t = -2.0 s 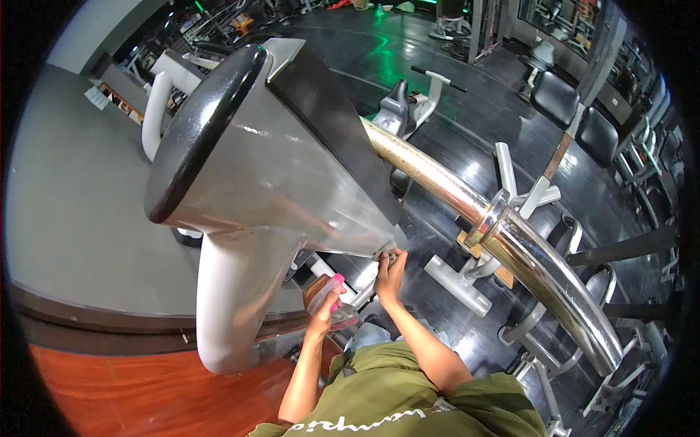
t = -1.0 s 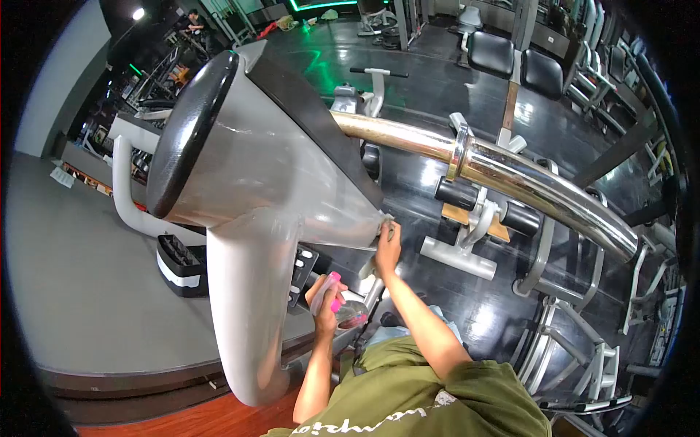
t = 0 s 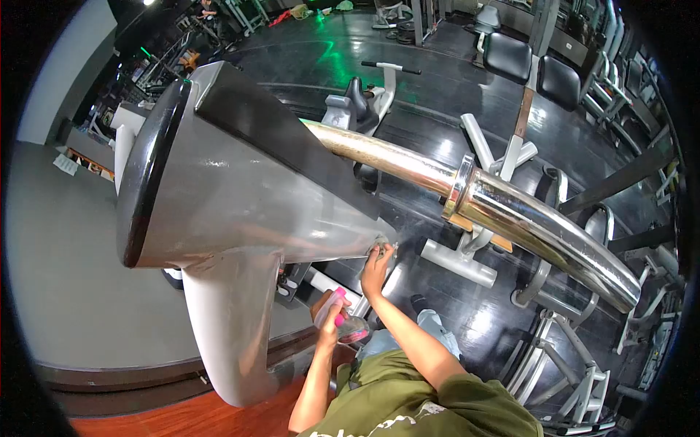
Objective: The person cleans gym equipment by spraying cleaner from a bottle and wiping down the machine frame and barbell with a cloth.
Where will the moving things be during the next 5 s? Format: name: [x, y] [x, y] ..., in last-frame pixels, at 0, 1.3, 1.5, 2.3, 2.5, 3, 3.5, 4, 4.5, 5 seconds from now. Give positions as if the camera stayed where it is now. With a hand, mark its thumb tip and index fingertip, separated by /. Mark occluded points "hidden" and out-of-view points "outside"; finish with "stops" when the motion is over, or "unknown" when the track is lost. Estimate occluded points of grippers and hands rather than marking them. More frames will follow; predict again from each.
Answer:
clear spray bottle with pink nozzle: [341, 317] [382, 308] [412, 316] [544, 301] [554, 292] [559, 240] [537, 231] [560, 224] [586, 252] [621, 351]
gray-beige cleaning cloth: [385, 249] [455, 317] [488, 330] [562, 324] [570, 305] [571, 248] [554, 208] [549, 187] [546, 195] [596, 220]
left hand: [338, 299]/[346, 301] [395, 299]/[394, 304] [428, 312]/[424, 314] [554, 297]/[550, 301] [565, 289]/[560, 292] [569, 234]/[564, 240] [544, 221]/[540, 227] [557, 212]/[557, 216] [584, 242]/[580, 245] [624, 338]/[616, 341]
right hand: [376, 244]/[383, 240] [457, 302]/[451, 297] [494, 317]/[488, 311] [573, 307]/[563, 308] [581, 291]/[571, 293] [575, 235]/[568, 237] [554, 191]/[547, 199] [543, 177]/[534, 179] [536, 181]/[526, 185] [597, 222]/[585, 219]

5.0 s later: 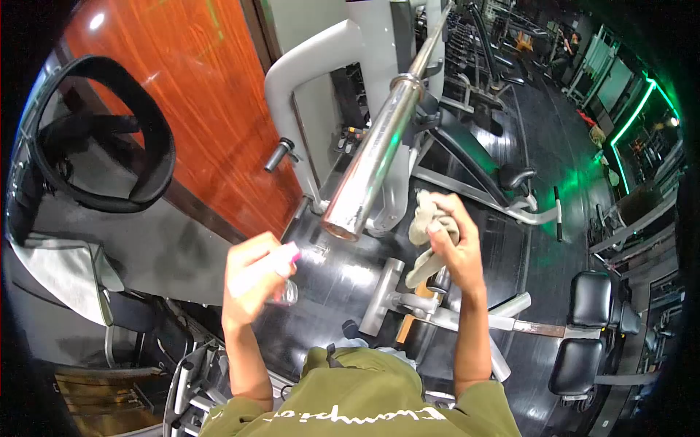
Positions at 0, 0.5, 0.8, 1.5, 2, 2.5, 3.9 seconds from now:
clear spray bottle with pink nozzle: [273, 273] [268, 228] [262, 237] [252, 255] [262, 247] [289, 233] [251, 282]
gray-beige cleaning cloth: [429, 232] [405, 212] [344, 216] [344, 214] [381, 230] [353, 257] [366, 152]
left hand: [290, 265]/[290, 269] [308, 197]/[296, 225] [286, 213]/[288, 230] [261, 237]/[273, 246] [284, 233]/[281, 236] [320, 219]/[309, 211] [266, 269]/[270, 271]
right hand: [426, 224]/[424, 202] [397, 209]/[391, 177] [337, 223]/[326, 200] [335, 199]/[339, 186] [369, 203]/[364, 188] [383, 206]/[388, 187] [358, 150]/[370, 140]

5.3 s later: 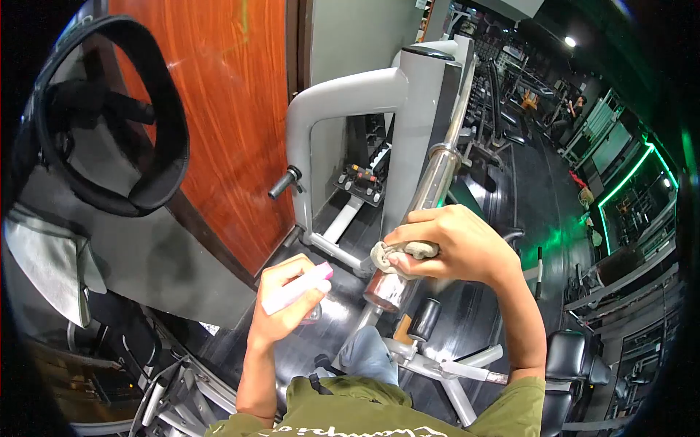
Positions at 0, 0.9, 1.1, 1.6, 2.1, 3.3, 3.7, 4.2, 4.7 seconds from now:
clear spray bottle with pink nozzle: [301, 293] [365, 239] [365, 238] [370, 233] [367, 236] [373, 230] [369, 185] [386, 170] [393, 203]
gray-beige cleaning cloth: [399, 255] [430, 239] [417, 255] [412, 259] [421, 241] [399, 198] [446, 168] [476, 176] [448, 187]
left hand: [326, 286]/[322, 284] [402, 255]/[379, 242] [399, 255]/[378, 237] [400, 253]/[383, 228] [401, 253]/[380, 232] [407, 244]/[381, 216] [397, 175]/[382, 189] [423, 145]/[407, 175] [422, 212]/[406, 203]
right hand: [404, 261]/[394, 244] [406, 256]/[416, 237] [403, 249]/[415, 234] [410, 255]/[401, 243] [416, 236]/[419, 233] [404, 212]/[399, 199] [441, 164]/[438, 155] [465, 162]/[464, 150] [437, 164]/[437, 158]

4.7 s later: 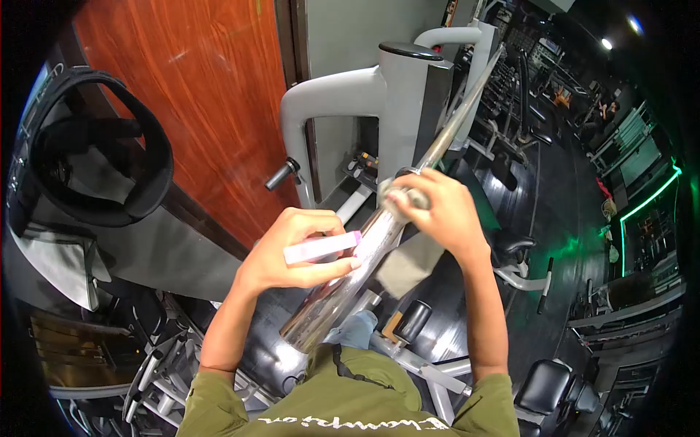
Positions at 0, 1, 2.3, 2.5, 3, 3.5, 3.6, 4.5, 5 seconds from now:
clear spray bottle with pink nozzle: [322, 249] [332, 249] [329, 254] [327, 254] [327, 253] [329, 248] [332, 242] [376, 156] [381, 170]
gray-beige cleaning cloth: [406, 224] [410, 213] [372, 210] [386, 200] [418, 207] [425, 252] [434, 253] [462, 159] [434, 164]
left hand: [353, 262]/[339, 248] [360, 261]/[343, 240] [358, 269]/[340, 247] [359, 268]/[341, 247] [358, 266]/[342, 246] [354, 244]/[342, 239] [356, 237]/[347, 232] [415, 154]/[396, 167] [407, 194]/[390, 170]
right hand: [395, 197]/[400, 186] [406, 211]/[401, 207] [377, 215]/[384, 205] [389, 199]/[399, 194] [416, 197]/[422, 181] [425, 237]/[432, 228] [434, 237]/[441, 229] [456, 157]/[457, 141] [429, 159]/[428, 151]

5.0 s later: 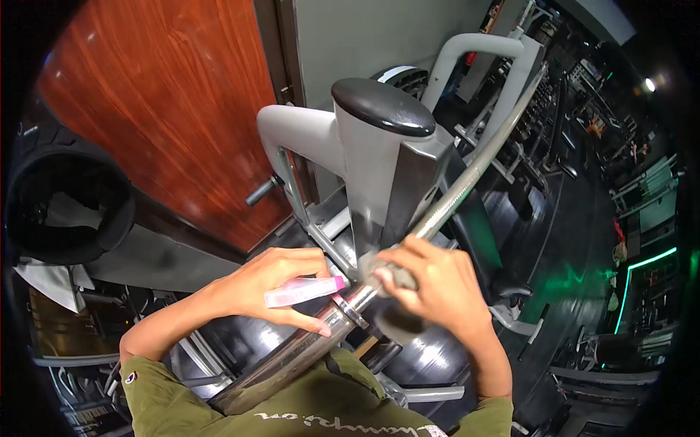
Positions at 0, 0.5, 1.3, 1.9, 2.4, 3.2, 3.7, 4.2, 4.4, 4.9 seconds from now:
gray-beige cleaning cloth: [390, 280] [391, 290] [384, 309] [364, 284] [365, 291] [413, 266] [399, 275] [373, 302] [399, 262] [431, 261]
left hand: [328, 332]/[322, 288] [326, 334]/[322, 294] [325, 331]/[320, 295] [325, 330]/[315, 302] [327, 332]/[318, 301] [327, 331]/[327, 295] [329, 329]/[324, 293] [337, 329]/[335, 292] [337, 329]/[333, 296] [342, 311]/[329, 279]
right hand: [384, 273]/[389, 258] [393, 283]/[390, 260] [367, 307]/[393, 298] [352, 290]/[357, 277] [353, 295]/[364, 280] [412, 262]/[422, 242] [391, 273]/[403, 257] [368, 295]/[370, 278] [398, 253]/[405, 242] [422, 253]/[425, 233]

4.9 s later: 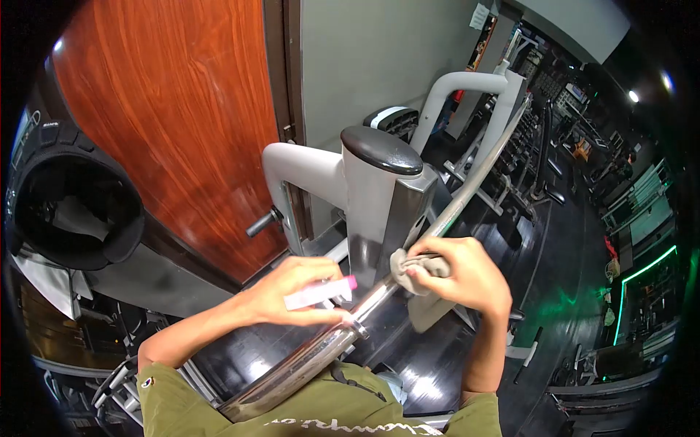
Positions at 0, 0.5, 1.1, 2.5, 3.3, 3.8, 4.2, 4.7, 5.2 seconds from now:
clear spray bottle with pink nozzle: [320, 293] [347, 222] [317, 228] [325, 203] [363, 213] [380, 214] [372, 213] [365, 214] [366, 216]
gray-beige cleaning cloth: [422, 277] [456, 242] [391, 235] [442, 189] [435, 226] [423, 228] [415, 222] [420, 235] [420, 230]
left hand: [347, 321]/[336, 293] [382, 231]/[360, 218] [348, 236]/[344, 228] [350, 200]/[346, 197] [383, 229]/[376, 227] [389, 205]/[381, 218] [380, 206]/[378, 219] [382, 219]/[380, 225] [383, 227]/[383, 227]
right hand: [415, 270]/[417, 254] [445, 235]/[458, 208] [407, 243]/[396, 229] [431, 174]/[434, 170] [423, 214]/[419, 213] [422, 217]/[418, 221] [408, 228]/[415, 210] [414, 236]/[425, 229] [417, 226]/[432, 224]

